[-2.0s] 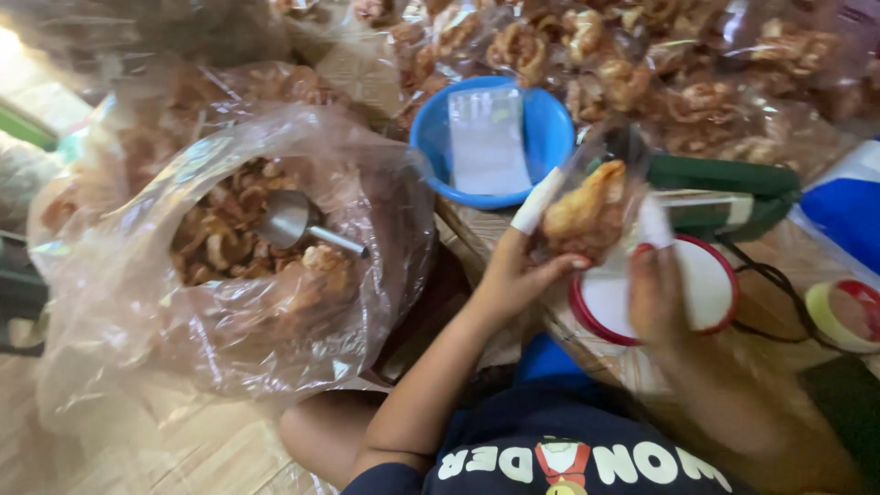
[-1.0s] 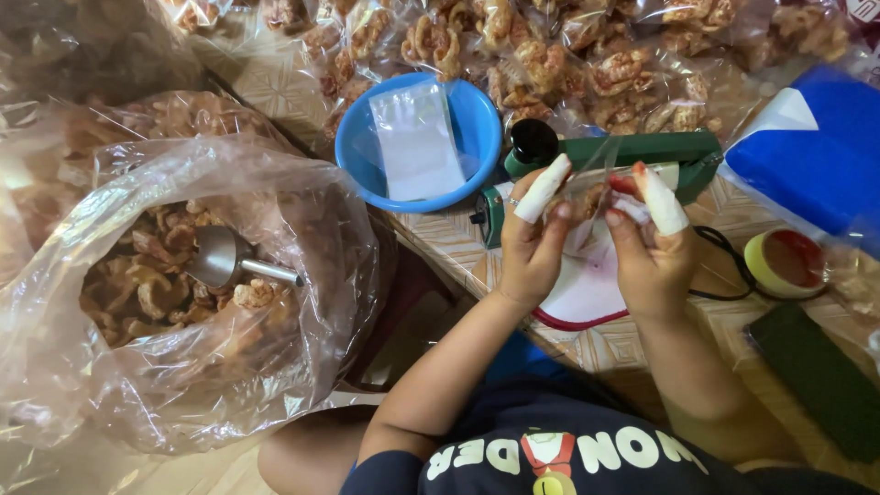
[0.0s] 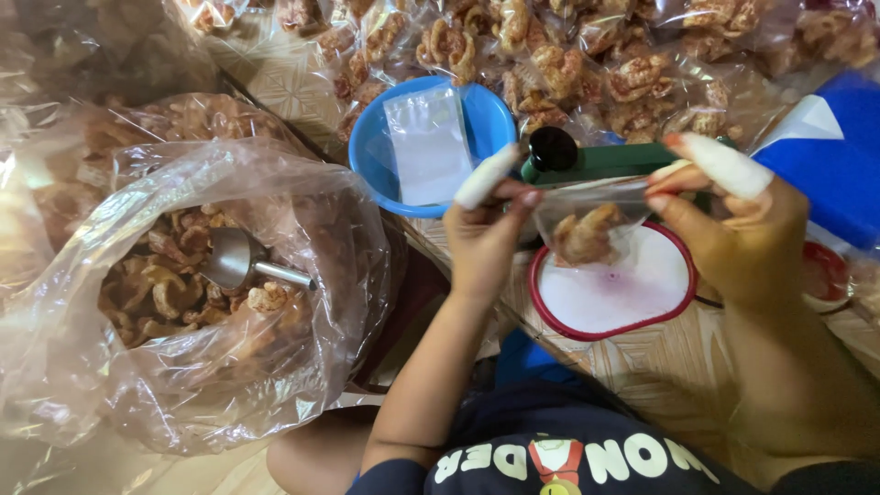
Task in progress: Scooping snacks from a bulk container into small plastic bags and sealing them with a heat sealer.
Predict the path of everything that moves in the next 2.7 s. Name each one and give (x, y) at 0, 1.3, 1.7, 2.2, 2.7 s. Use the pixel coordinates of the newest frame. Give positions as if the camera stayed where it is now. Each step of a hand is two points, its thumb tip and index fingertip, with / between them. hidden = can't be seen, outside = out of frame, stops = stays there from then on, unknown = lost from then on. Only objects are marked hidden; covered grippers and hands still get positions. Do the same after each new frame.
small clear plastic snack bag: (588, 228) (618, 238) (611, 232) stops
green heat sealer: (626, 176) (626, 176) (618, 180) (613, 175) (601, 171)
left hand: (535, 195)/(526, 178) (544, 175)/(555, 158) (553, 167)/(565, 145) (578, 118)/(555, 127) (573, 100)/(552, 123)
right hand: (649, 192)/(671, 143) (599, 161)/(580, 150) (597, 162)/(583, 152) (587, 148)/(599, 147) (651, 234)/(651, 196)

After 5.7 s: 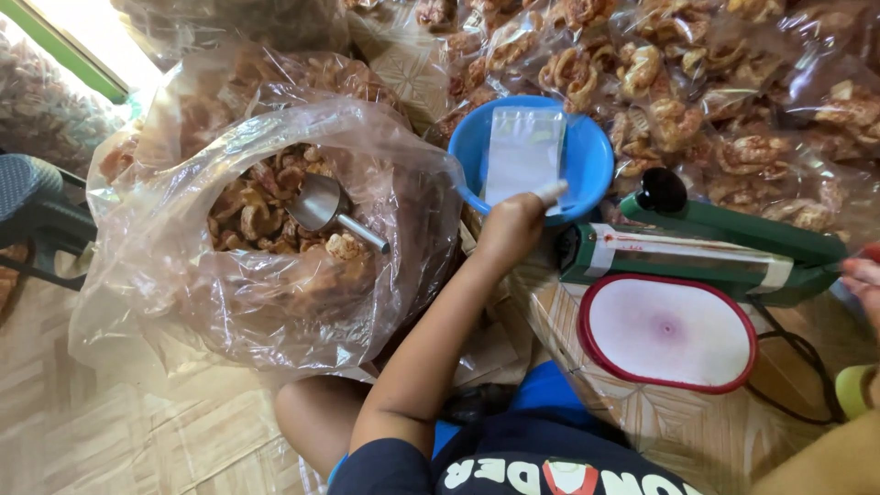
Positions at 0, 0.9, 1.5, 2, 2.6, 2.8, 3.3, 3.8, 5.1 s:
small clear plastic snack bag: (524, 158) (307, 356) (274, 407) (273, 422) (224, 428) (214, 428) (177, 436) (198, 427) (224, 226)
metal scoop: (320, 205) (320, 205) (320, 208) (313, 195) (326, 206) (315, 205) (318, 225) (311, 242) (348, 184)
left hand: (540, 212)/(550, 203) (268, 366)/(250, 348) (209, 440)/(212, 434) (230, 453)/(231, 425) (186, 465)/(167, 410) (173, 460)/(156, 412) (146, 473)/(113, 432) (177, 448)/(135, 416) (169, 229)/(176, 216)
right hand: (840, 277)/(842, 257) (369, 248)/(357, 203) (356, 244)/(360, 227) (344, 192)/(338, 194) (356, 177)/(345, 184) (354, 200)/(344, 198) (355, 205)/(339, 206) (341, 245)/(343, 234) (400, 204)/(393, 186)

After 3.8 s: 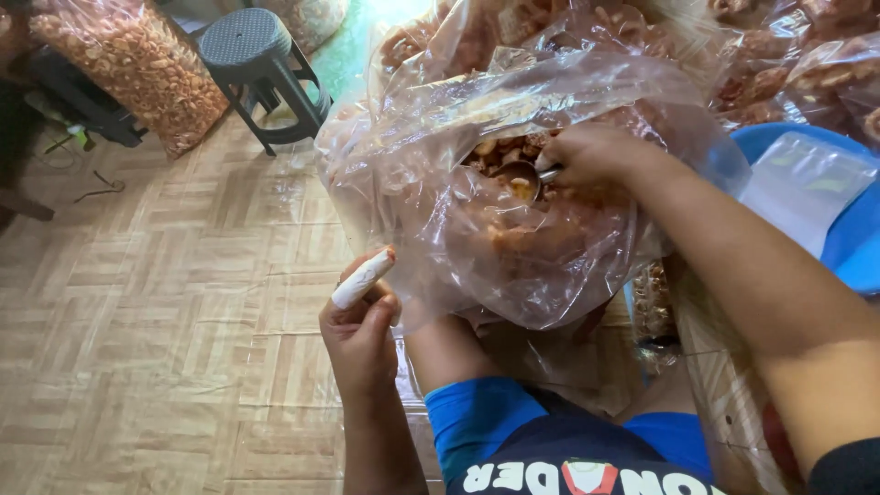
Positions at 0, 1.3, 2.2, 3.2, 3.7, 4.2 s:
small clear plastic snack bag: (419, 289) (494, 129) (545, 144) (513, 148) (559, 122) (619, 128)
metal scoop: (520, 179) (606, 137) (602, 139) (609, 148) (539, 167) (539, 167)
left hand: (398, 296)/(382, 255) (455, 112)/(463, 103) (547, 156)/(566, 126) (504, 140)/(529, 119) (535, 80)/(570, 64) (617, 190)/(628, 107)
right hand: (560, 193)/(561, 184) (660, 179)/(657, 158) (673, 156)/(666, 123) (660, 166)/(671, 172) (585, 145)/(601, 75) (652, 93)/(679, 85)

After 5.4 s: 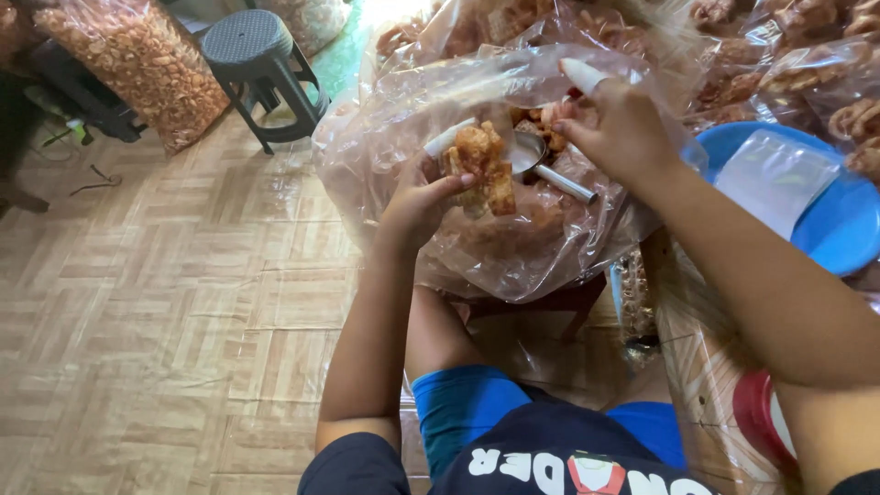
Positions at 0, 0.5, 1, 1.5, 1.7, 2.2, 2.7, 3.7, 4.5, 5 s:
small clear plastic snack bag: (484, 162) (689, 229) outside outside outside outside (875, 345) outside outside outside
left hand: (474, 179)/(467, 137) (682, 265)/(663, 176) outside outside outside (869, 300)/(875, 263) (778, 256)/(794, 227) outside outside outside
right hand: (562, 129)/(577, 69) (704, 264)/(675, 239) outside outside outside outside outside/(849, 221) outside outside outside

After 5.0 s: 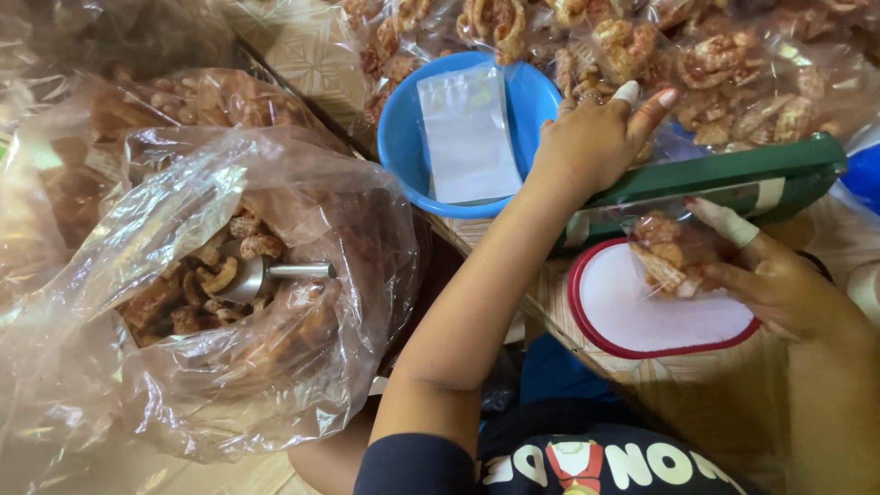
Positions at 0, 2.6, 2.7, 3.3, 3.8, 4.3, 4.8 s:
small clear plastic snack bag: hidden (470, 151) (463, 159) (318, 303) (232, 366) outside outside
metal scoop: (247, 278) (247, 278) (247, 278) (247, 278) (247, 278) (245, 279) (240, 254)
green heat sealer: (694, 190) (645, 211) (645, 211) (645, 211) (645, 211) (645, 211) hidden
left hand: (668, 101)/(636, 106) (469, 153)/(443, 95) (466, 169)/(431, 101) (330, 315)/(305, 298) (266, 361)/(224, 343) outside outside
right hand: (703, 270)/(694, 204) (690, 41)/outside (626, 97)/outside (316, 257)/(245, 224) (198, 353)/(184, 324) (308, 275)/(302, 261) (268, 214)/(277, 207)

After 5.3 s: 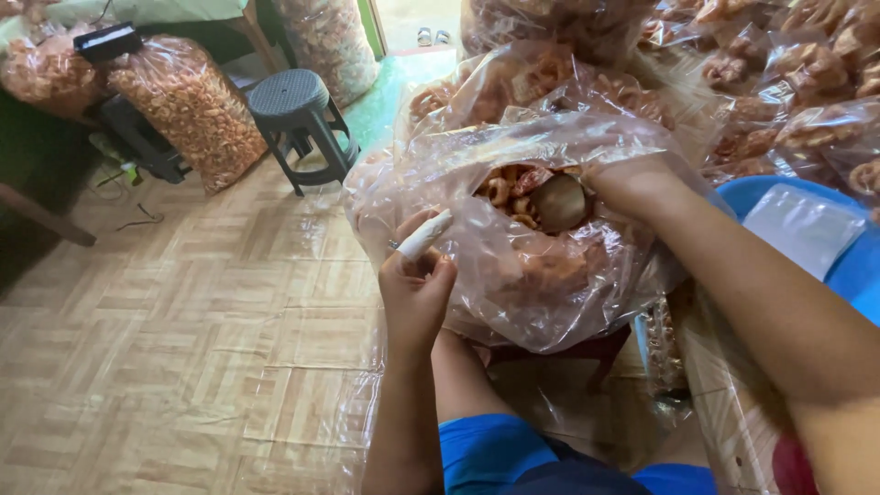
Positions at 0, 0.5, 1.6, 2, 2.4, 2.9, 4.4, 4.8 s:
small clear plastic snack bag: (461, 254) (494, 251) (481, 261) (482, 267) (477, 275) (465, 262) (544, 195) (566, 203)
metal scoop: (558, 202) (548, 200) (530, 209) (526, 215) (525, 207) (538, 179) (607, 194) (614, 189)
left hand: (451, 258)/(448, 220) (483, 258)/(491, 214) (476, 268)/(489, 226) (476, 272)/(488, 230) (467, 280)/(478, 234) (460, 271)/(466, 222) (548, 202)/(571, 188) (551, 199)/(562, 203)
right hand: (597, 174)/(592, 185) (584, 207)/(581, 202) (544, 234)/(543, 224) (538, 239)/(532, 227) (522, 238)/(519, 221) (560, 217)/(569, 190) (696, 194)/(685, 203) (679, 185)/(690, 184)

